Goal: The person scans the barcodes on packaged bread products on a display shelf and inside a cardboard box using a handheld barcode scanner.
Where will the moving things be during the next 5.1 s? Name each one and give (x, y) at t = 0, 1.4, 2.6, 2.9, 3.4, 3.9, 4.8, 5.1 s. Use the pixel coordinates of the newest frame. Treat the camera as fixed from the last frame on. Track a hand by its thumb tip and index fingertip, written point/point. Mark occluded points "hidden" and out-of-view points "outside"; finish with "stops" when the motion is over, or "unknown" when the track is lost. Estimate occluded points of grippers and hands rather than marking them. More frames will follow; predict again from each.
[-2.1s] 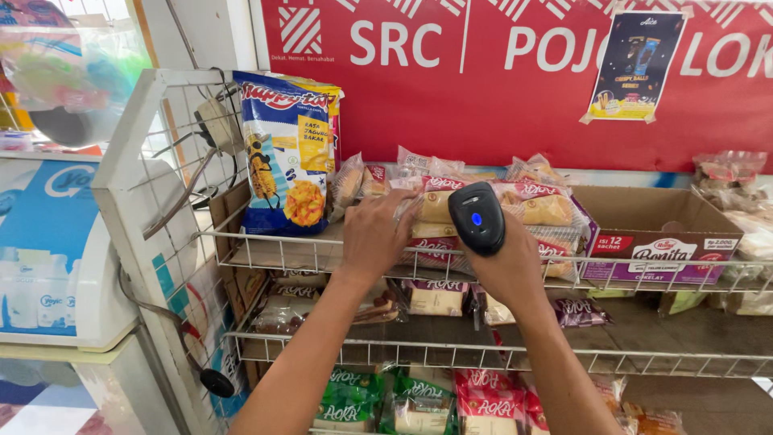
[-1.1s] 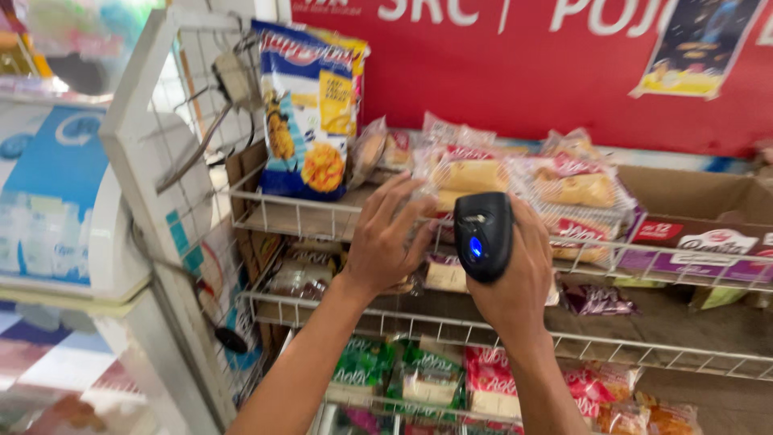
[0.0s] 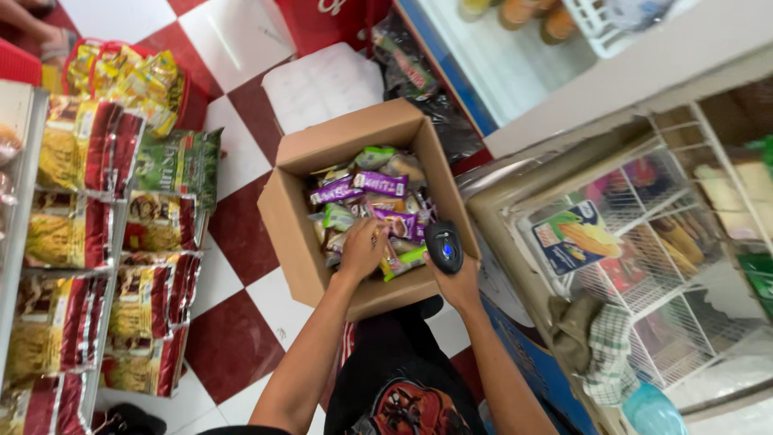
black handheld barcode scanner: (443, 247) (452, 221) (586, 349) (618, 383) (618, 388) (632, 397) (587, 420) (585, 416)
red-label Aoka bread pack: hidden (411, 155) (517, 312) (541, 343) (544, 354) (550, 349) (586, 324) (590, 323)
left hand: (386, 230)/(383, 226) (395, 178)/(387, 151) (517, 321)/(513, 287) (537, 344)/(540, 309) (558, 371)/(555, 323) (563, 379)/(550, 321) (589, 354)/(582, 308) (590, 355)/(588, 314)
right hand: (425, 257)/(435, 248) (431, 229)/(437, 236) (539, 340)/(568, 325) (566, 364)/(600, 357) (568, 369)/(601, 361) (582, 369)/(612, 369) (547, 409)/(550, 399) (547, 404)/(554, 391)

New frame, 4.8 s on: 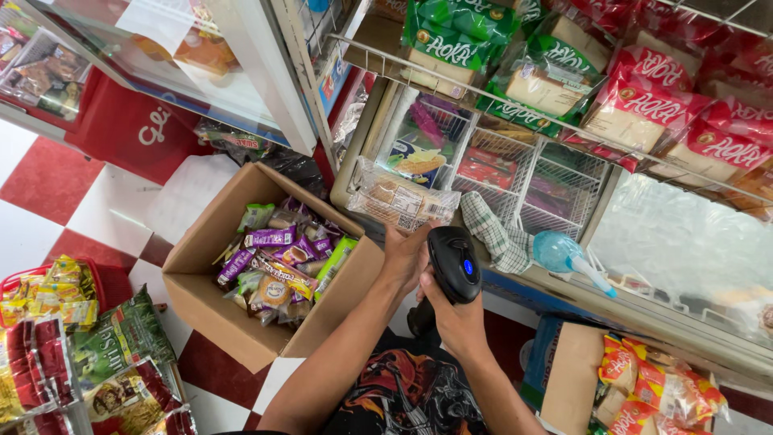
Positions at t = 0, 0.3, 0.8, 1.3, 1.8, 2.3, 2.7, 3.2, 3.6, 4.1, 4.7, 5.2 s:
black handheld barcode scanner: (454, 263) (456, 263) (527, 238) (690, 185) outside hidden hidden hidden hidden (447, 142) (335, 245) (328, 236)
red-label Aoka bread pack: (401, 202) (402, 199) (448, 217) (589, 155) hidden hidden hidden hidden hidden hidden hidden hidden
left hand: (434, 223)/(414, 199) (436, 223)/(420, 199) (428, 217)/(444, 186) (506, 152)/(568, 128) unknown
right hand: (424, 278)/(425, 271) (425, 276)/(428, 265) (492, 247)/(507, 227) (622, 183)/(661, 168) outside unknown

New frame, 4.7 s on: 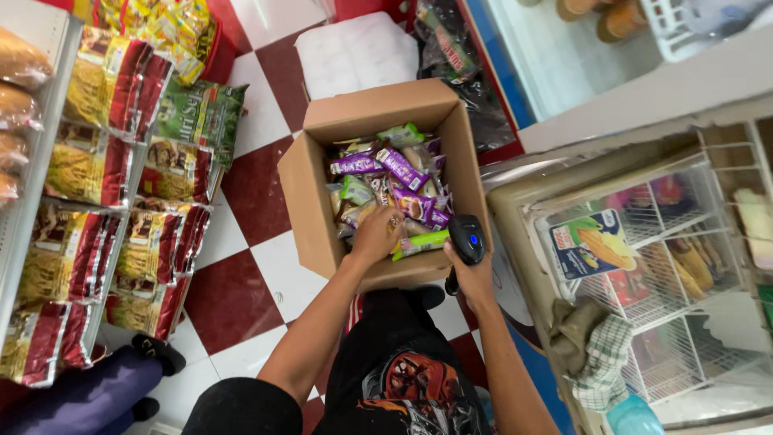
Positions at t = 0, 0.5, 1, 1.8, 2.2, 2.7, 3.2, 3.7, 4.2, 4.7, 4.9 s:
black handheld barcode scanner: (467, 239) (464, 220) (466, 207) (520, 209) (541, 246) (614, 340) (645, 373) (648, 380) (635, 391) (573, 391) (579, 396)
orange-label Aoka bread pack: hidden hidden (410, 142) (459, 153) (492, 228) (535, 303) (572, 358) (577, 381) (603, 323) (640, 338) (649, 344)
left hand: (402, 224)/(400, 218) (432, 187)/(431, 170) (422, 160)/(415, 158) (441, 183)/(435, 183) (473, 254)/(459, 204) (529, 328)/(549, 279) (583, 353)/(585, 339) (582, 354)/(578, 346) (568, 298)/(572, 300) (592, 315)/(593, 311) (597, 321)/(594, 315)
right hand: (445, 247)/(449, 242) (444, 228)/(448, 226) (448, 213)/(450, 213) (493, 209)/(500, 198) (499, 251)/(524, 226) (565, 324)/(589, 317) (599, 351)/(606, 350) (600, 373)/(631, 367) (598, 379)/(606, 379) (534, 391)/(533, 388) (539, 394)/(535, 391)

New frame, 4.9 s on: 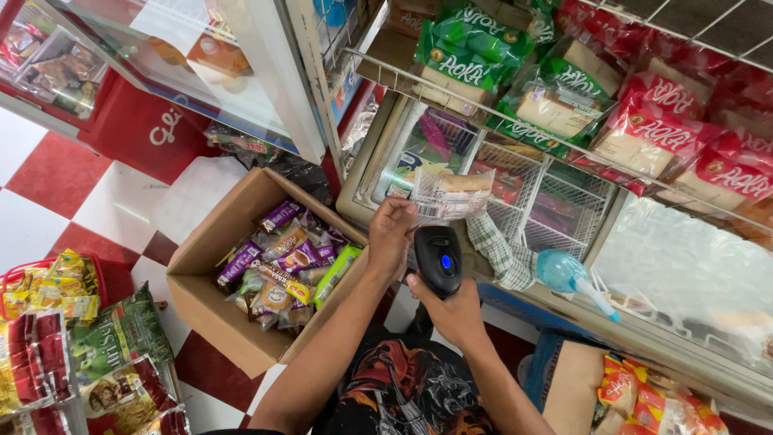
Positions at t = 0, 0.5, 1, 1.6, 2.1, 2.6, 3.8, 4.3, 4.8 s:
black handheld barcode scanner: (438, 260) (450, 258) (571, 219) outside hidden hidden hidden hidden outside
orange-label Aoka bread pack: (452, 193) (458, 196) (501, 201) outside hidden hidden hidden hidden hidden
left hand: (413, 208)/(412, 207) (414, 205)/(415, 202) (434, 200)/(434, 197) outside unknown
right hand: (411, 281)/(417, 284) (423, 278)/(428, 278) (541, 222)/(555, 203) outside unknown

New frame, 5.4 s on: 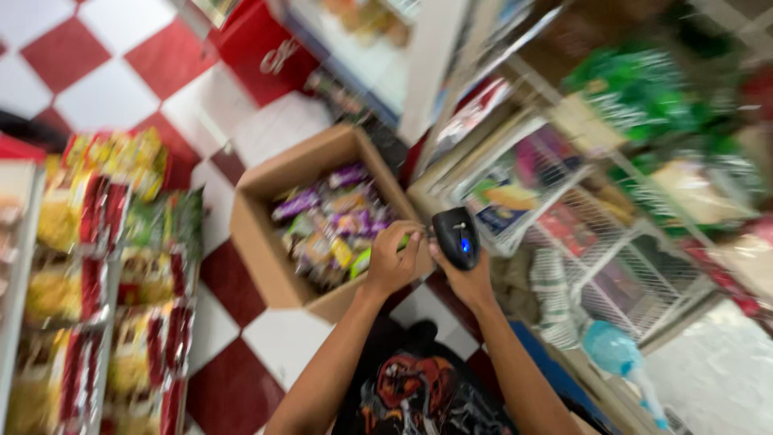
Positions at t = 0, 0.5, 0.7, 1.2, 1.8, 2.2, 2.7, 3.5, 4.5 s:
black handheld barcode scanner: (457, 237) (396, 232) (390, 234) (385, 228) (417, 199) (465, 216) (533, 256) (562, 296) (510, 306)
brown-orange Aoka bread pack: (350, 202) (350, 202) (350, 202) (353, 196) (355, 187) (411, 205) (468, 239) (511, 252) (537, 248)
left hand: (417, 235)/(418, 231) (351, 227)/(350, 222) (343, 213)/(344, 208) (349, 209)/(340, 192) (358, 198)/(355, 188) (393, 220)/(374, 188) (444, 246)/(446, 199) (480, 246)/(476, 250) (505, 243)/(502, 249)
right hand: (432, 249)/(437, 236) (380, 246)/(385, 242) (375, 246)/(383, 244) (371, 240)/(375, 238) (398, 203)/(402, 199) (432, 225)/(457, 199) (493, 261)/(519, 239) (536, 289)/(560, 289) (484, 313)/(490, 324)

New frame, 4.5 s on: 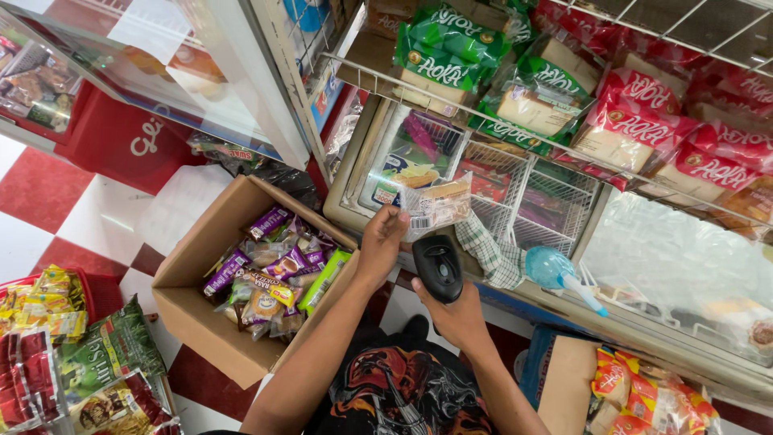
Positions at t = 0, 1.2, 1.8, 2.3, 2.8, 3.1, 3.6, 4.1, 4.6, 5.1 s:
black handheld barcode scanner: (437, 267) (600, 240) (743, 226) outside hidden outside outside outside outside (348, 235)
brown-orange Aoka bread pack: (436, 205) (533, 212) (619, 180) outside hidden hidden outside outside hidden hidden
left hand: (407, 215)/(409, 221) (516, 256)/(490, 181) (598, 183)/(585, 127) outside unknown
right hand: (417, 285)/(430, 292) (550, 242)/(577, 218) (669, 211)/(707, 202) outside outside outside outside outside outside (333, 259)/(332, 244)

